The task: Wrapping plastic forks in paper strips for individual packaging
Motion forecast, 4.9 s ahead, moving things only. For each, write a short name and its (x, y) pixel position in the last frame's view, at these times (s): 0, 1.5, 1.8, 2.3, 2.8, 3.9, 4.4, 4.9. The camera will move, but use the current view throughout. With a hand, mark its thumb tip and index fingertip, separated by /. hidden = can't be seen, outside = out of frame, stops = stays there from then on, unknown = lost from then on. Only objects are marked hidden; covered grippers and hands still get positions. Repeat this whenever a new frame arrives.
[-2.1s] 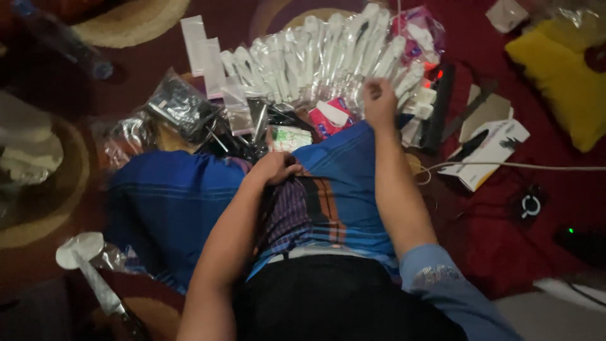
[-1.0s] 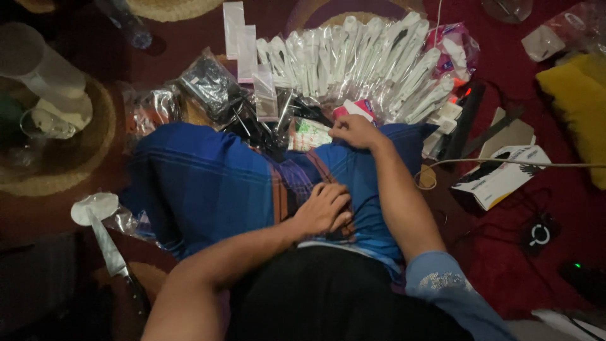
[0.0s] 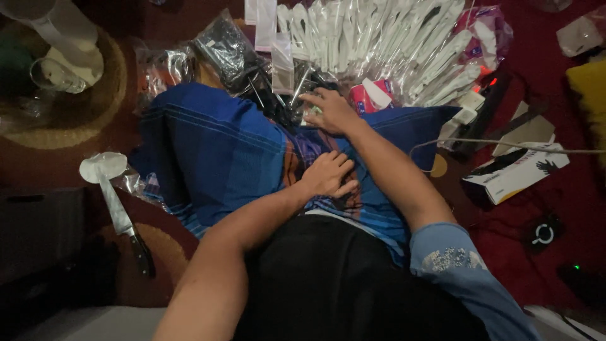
black plastic spork: hidden hidden hidden hidden hidden (320, 83) (340, 84) (379, 60)
left hand: (358, 183)/(349, 169) (320, 125)/(315, 124) (261, 93)/(258, 96) (281, 94)/(281, 89) (278, 95)/(279, 98) (307, 99)/(313, 77) (325, 111)/(327, 95) (326, 119)/(317, 118)
right hand: (305, 119)/(301, 96) (332, 95)/(332, 79) (355, 81)/(359, 69) (353, 77)/(360, 66) (357, 82)/(354, 72) (329, 106)/(327, 90) (329, 94)/(332, 108) (374, 58)/(363, 67)

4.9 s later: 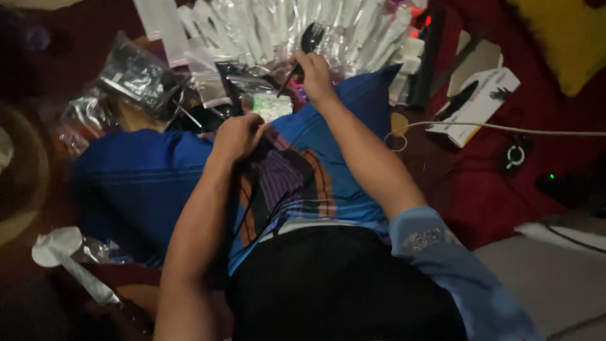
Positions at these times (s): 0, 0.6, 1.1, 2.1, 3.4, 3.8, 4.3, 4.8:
black plastic spork: (304, 51) (278, 91) (267, 94) (253, 85) (260, 93) (228, 80) (253, 88) (270, 100)
white paper napkin: (318, 81) (318, 81) (318, 81) (314, 57) (280, 98) (244, 86) (274, 106) (272, 102)
left hand: (269, 126)/(259, 127) (275, 126)/(269, 114) (269, 123)/(265, 120) (258, 115)/(253, 106) (266, 122)/(263, 117) (245, 100)/(239, 98) (262, 114)/(257, 110) (267, 124)/(267, 122)
right hand: (297, 51)/(290, 63) (265, 106)/(282, 107) (272, 107)/(270, 93) (317, 63)/(317, 57) (296, 71)/(296, 67) (272, 88)/(276, 87) (285, 85)/(269, 71) (287, 84)/(276, 69)

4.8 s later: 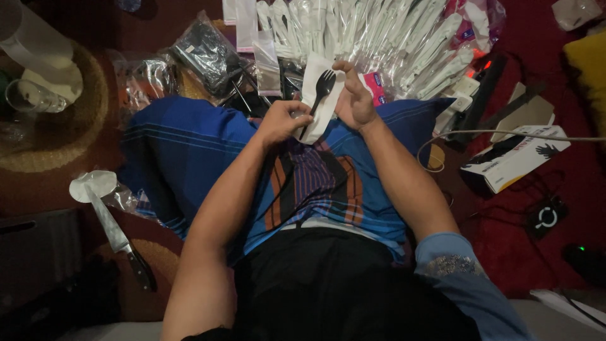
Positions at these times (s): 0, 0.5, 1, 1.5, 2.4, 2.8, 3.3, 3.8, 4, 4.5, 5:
white paper napkin: (320, 99) (319, 98) (322, 97) (323, 85) (316, 88) (320, 96) (320, 96) (320, 92) (320, 92) (312, 96) (313, 96)
left hand: (312, 119)/(311, 118) (310, 116)/(307, 109) (311, 119)/(310, 96) (307, 97)/(297, 80) (320, 120)/(312, 99) (319, 120)/(315, 105) (314, 118)/(315, 108) (312, 117)/(313, 104) (311, 117)/(312, 105) (314, 110)/(310, 97) (311, 111)/(309, 99)
right hand: (344, 83)/(334, 67) (338, 86)/(323, 68) (328, 89)/(328, 62) (312, 98)/(318, 70) (307, 105)/(310, 77) (313, 98)/(317, 70) (320, 93)/(323, 63) (322, 89)/(328, 59) (325, 89)/(330, 59) (317, 100)/(316, 77) (321, 90)/(323, 69)

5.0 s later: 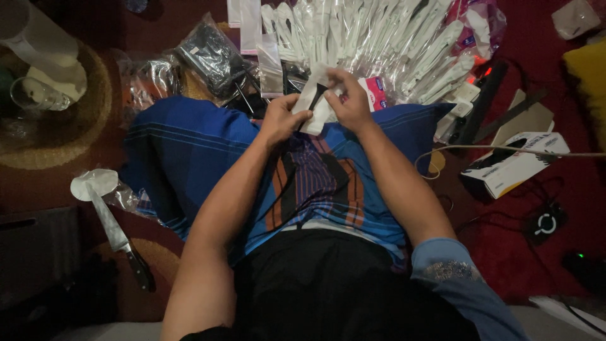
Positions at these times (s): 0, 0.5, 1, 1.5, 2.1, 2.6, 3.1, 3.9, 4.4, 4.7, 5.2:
black plastic spork: (316, 98) (317, 96) (314, 95) (311, 93) (307, 105) (307, 108) (309, 110) (311, 106) (309, 107) (301, 110) (304, 109)
white paper napkin: (317, 99) (318, 98) (316, 96) (313, 95) (307, 92) (310, 94) (314, 92) (311, 94) (306, 98) (304, 98) (312, 99)
left hand: (315, 113)/(312, 101) (315, 113)/(313, 100) (312, 110)/(310, 97) (315, 107)/(311, 94) (302, 92)/(291, 77) (302, 97)/(302, 87) (307, 106)/(307, 89) (306, 103)/(304, 82) (297, 92)/(298, 89) (292, 89)/(294, 88) (302, 96)/(304, 91)
right hand: (325, 92)/(328, 71) (323, 91)/(326, 78) (320, 93)/(322, 74) (319, 101)/(317, 74) (308, 111)/(304, 86) (307, 112)/(305, 88) (309, 110)/(307, 91) (309, 115)/(306, 91) (306, 121)/(301, 98) (306, 118)/(302, 102) (310, 105)/(314, 80)

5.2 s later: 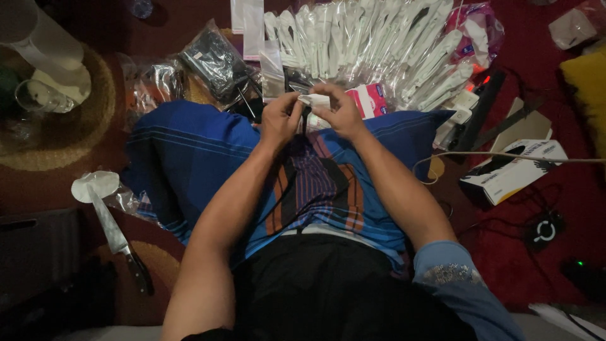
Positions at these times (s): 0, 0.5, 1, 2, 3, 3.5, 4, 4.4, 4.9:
black plastic spork: (305, 114) (305, 115) (305, 120) (307, 118) (317, 117) (331, 105) (336, 101) (342, 96) (341, 95)
white paper napkin: (313, 104) (312, 104) (306, 108) (310, 110) (321, 104) (327, 100) (333, 97) stops
left hand: (304, 101)/(305, 96) (299, 100)/(302, 97) (299, 100)/(301, 96) (304, 102)/(305, 97) (314, 114)/(313, 102) (309, 112)/(310, 106) (313, 111)/(309, 107) (318, 117)/(312, 117) (317, 114)/(308, 117)
right hand: (311, 110)/(315, 85) (315, 104)/(321, 94) (306, 109)/(301, 99) (315, 104)/(319, 89) (319, 98)/(323, 94) (346, 79)/(350, 82) (356, 77)/(359, 81) stops

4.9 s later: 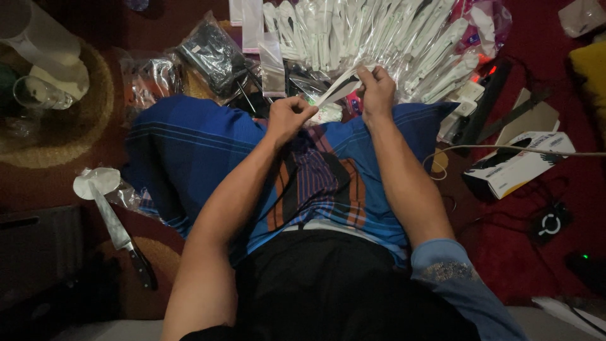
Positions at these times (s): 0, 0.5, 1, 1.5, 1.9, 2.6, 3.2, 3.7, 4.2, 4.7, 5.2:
left hand: (318, 108)/(310, 111) (318, 105)/(315, 100) (316, 103)/(319, 102) (316, 104)/(314, 111) (315, 102)/(311, 109) (310, 99)/(305, 104) (310, 99)/(297, 97) (310, 101)/(309, 101) (308, 101)/(308, 97) (305, 100)/(300, 97) (312, 102)/(313, 94)

